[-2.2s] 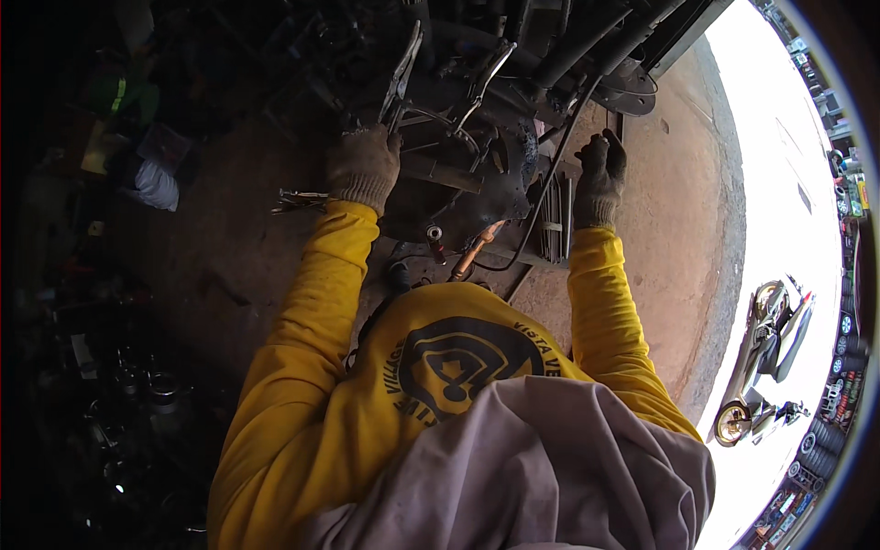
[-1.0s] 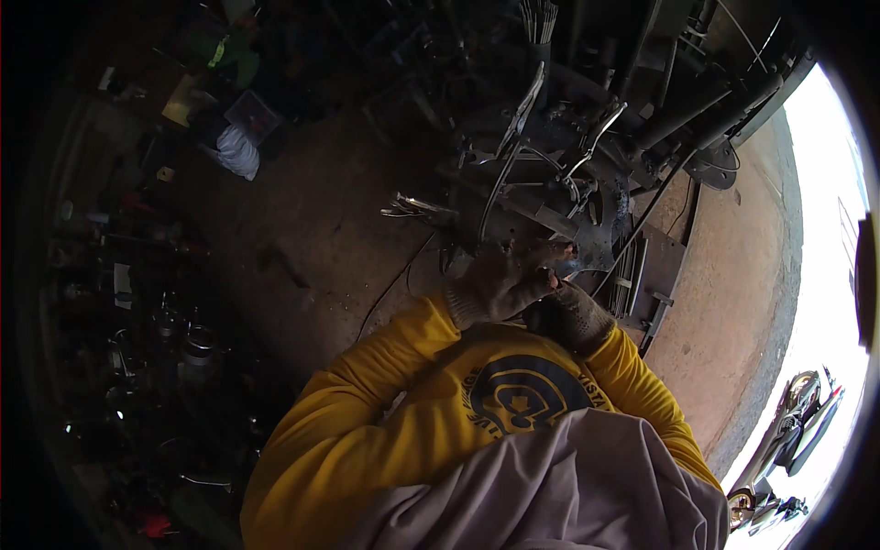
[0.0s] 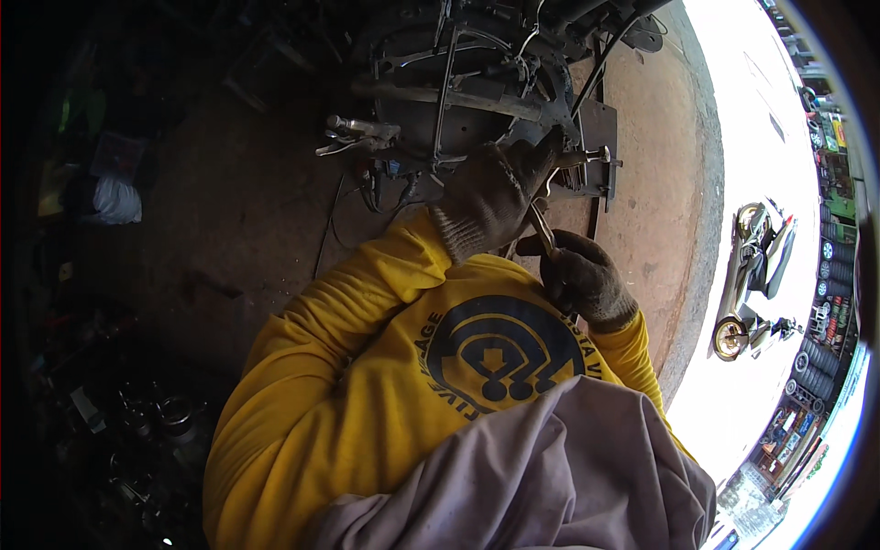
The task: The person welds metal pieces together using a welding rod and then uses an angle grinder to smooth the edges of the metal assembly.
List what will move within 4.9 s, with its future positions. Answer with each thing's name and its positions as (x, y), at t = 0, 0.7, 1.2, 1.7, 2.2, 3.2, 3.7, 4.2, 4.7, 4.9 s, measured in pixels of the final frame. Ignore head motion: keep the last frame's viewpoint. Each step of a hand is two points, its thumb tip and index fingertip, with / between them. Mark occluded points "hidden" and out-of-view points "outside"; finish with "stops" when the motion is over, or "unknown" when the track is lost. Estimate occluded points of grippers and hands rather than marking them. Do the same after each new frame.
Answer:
red-handled locking pliers: (540, 220) (533, 231) (530, 169) (498, 137) (505, 135) (541, 154) (508, 146) (505, 141) (515, 146) (506, 142)
left hand: (533, 208)/(555, 136) (504, 195)/(502, 185) (512, 194)/(511, 172) (523, 134)/(541, 145) (514, 119)/(533, 135) (502, 133)/(479, 119) (448, 87)/(435, 93) (450, 89)/(439, 93) (465, 106)/(444, 98) (509, 165)/(506, 154)
right hand: (557, 244)/(527, 248) (511, 257)/(532, 162) (549, 219)/(530, 206) (524, 176)/(514, 142) (522, 175)/(508, 126) (533, 184)/(516, 125) (524, 175)/(507, 117) (514, 173)/(497, 111) (523, 176)/(500, 121) (520, 174)/(498, 127)

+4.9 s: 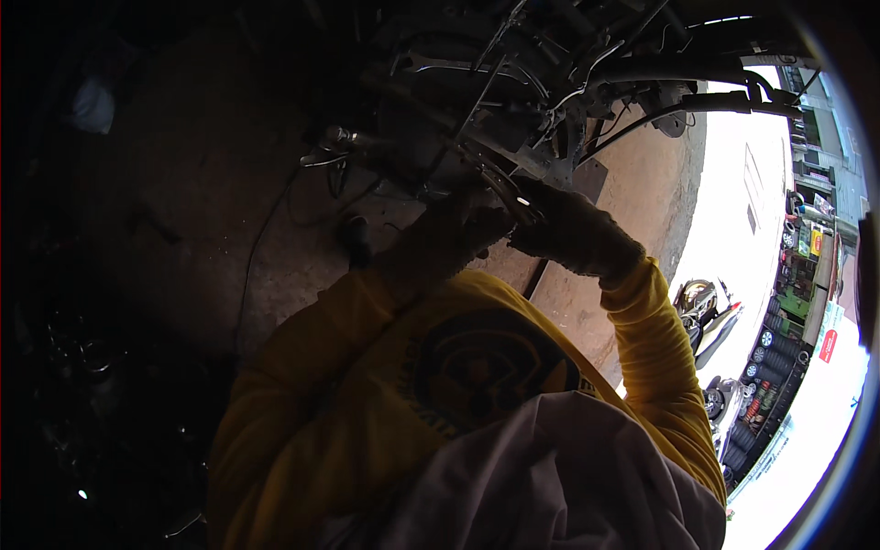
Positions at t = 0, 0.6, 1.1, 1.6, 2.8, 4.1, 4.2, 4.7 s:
red-handled locking pliers: (500, 186) (507, 177) (502, 173) (505, 175) (517, 184) (528, 197) stops
left hand: (504, 226)/(504, 209) (519, 206)/(529, 191) (453, 161)/(440, 144) (455, 159)/(437, 161) (526, 163)/(537, 170) (524, 159)/(535, 171) stops
right hand: (511, 237)/(504, 176) (517, 236)/(506, 178) (519, 234)/(521, 182) (519, 232)/(516, 174) (523, 234)/(522, 177) (570, 204)/(554, 217) (565, 209)/(553, 217) (573, 204)/(548, 224)

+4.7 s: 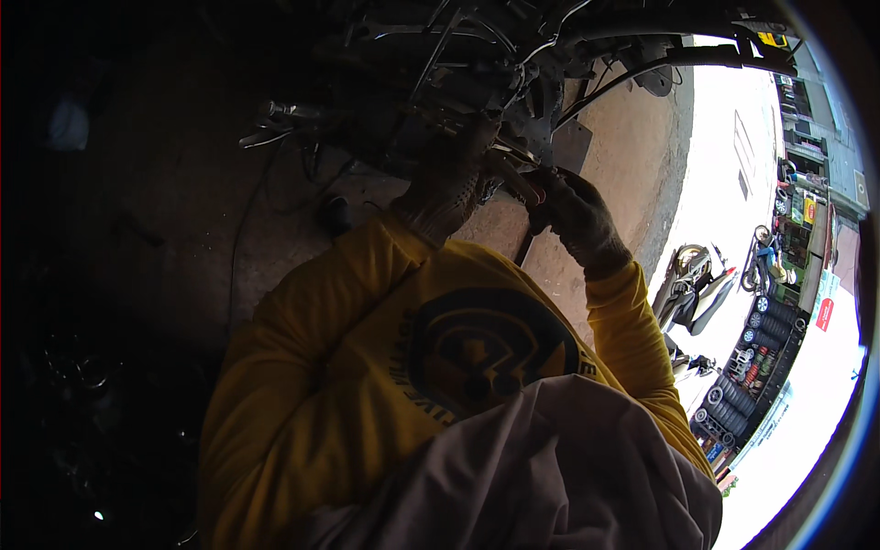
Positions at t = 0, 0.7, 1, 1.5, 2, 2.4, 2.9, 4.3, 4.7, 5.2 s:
red-handled locking pliers: (500, 159) (500, 154) (498, 153) (496, 147) (494, 151) (480, 148) (481, 144) (477, 136) stops
left hand: (491, 116)/(503, 132) (498, 122)/(506, 142) (498, 123)/(506, 145) (498, 118)/(505, 150) (461, 83)/(436, 79) (431, 79)/(427, 77) (445, 89)/(425, 84) (421, 137)/(407, 124) (515, 137)/(522, 139) (507, 128)/(518, 146)
right hand: (553, 165)/(527, 187) (530, 165)/(529, 132) (493, 193)/(502, 131) (489, 195)/(487, 135) (492, 193)/(508, 150) (485, 201)/(499, 148) (489, 198)/(498, 147) (492, 194)/(501, 149) (496, 193)/(495, 133) (505, 196)/(496, 136)

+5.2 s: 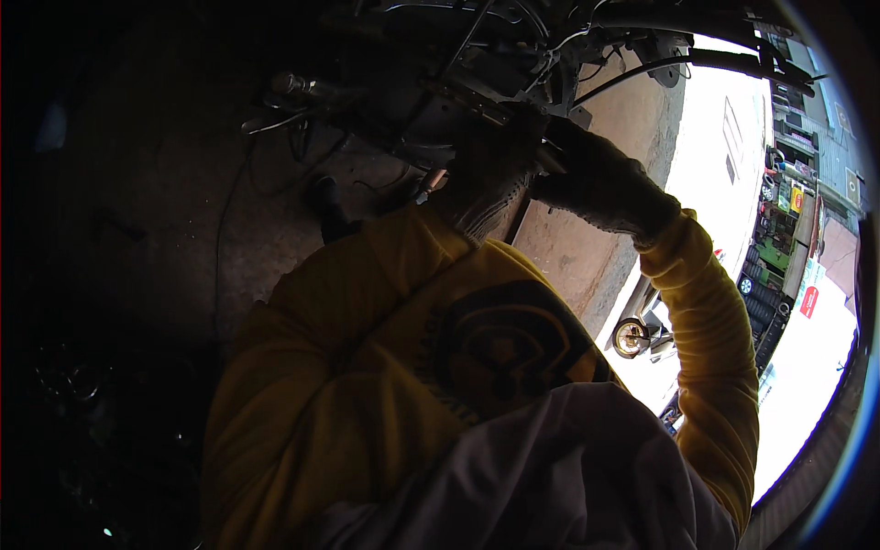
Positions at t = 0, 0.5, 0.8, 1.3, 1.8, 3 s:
red-handled locking pliers: (492, 115) (521, 141) (518, 142) (524, 145) (501, 123) (509, 140)
left hand: (525, 113)/(533, 131) (526, 113)/(535, 124) (522, 113)/(536, 126) (518, 117)/(533, 124) (520, 129)/(525, 121) (285, 123)/(290, 70)
right hand: (526, 186)/(514, 122) (579, 145)/(558, 172) (572, 148)/(545, 170) (583, 167)/(560, 143) (531, 172)/(533, 131) (475, 298)/(469, 306)

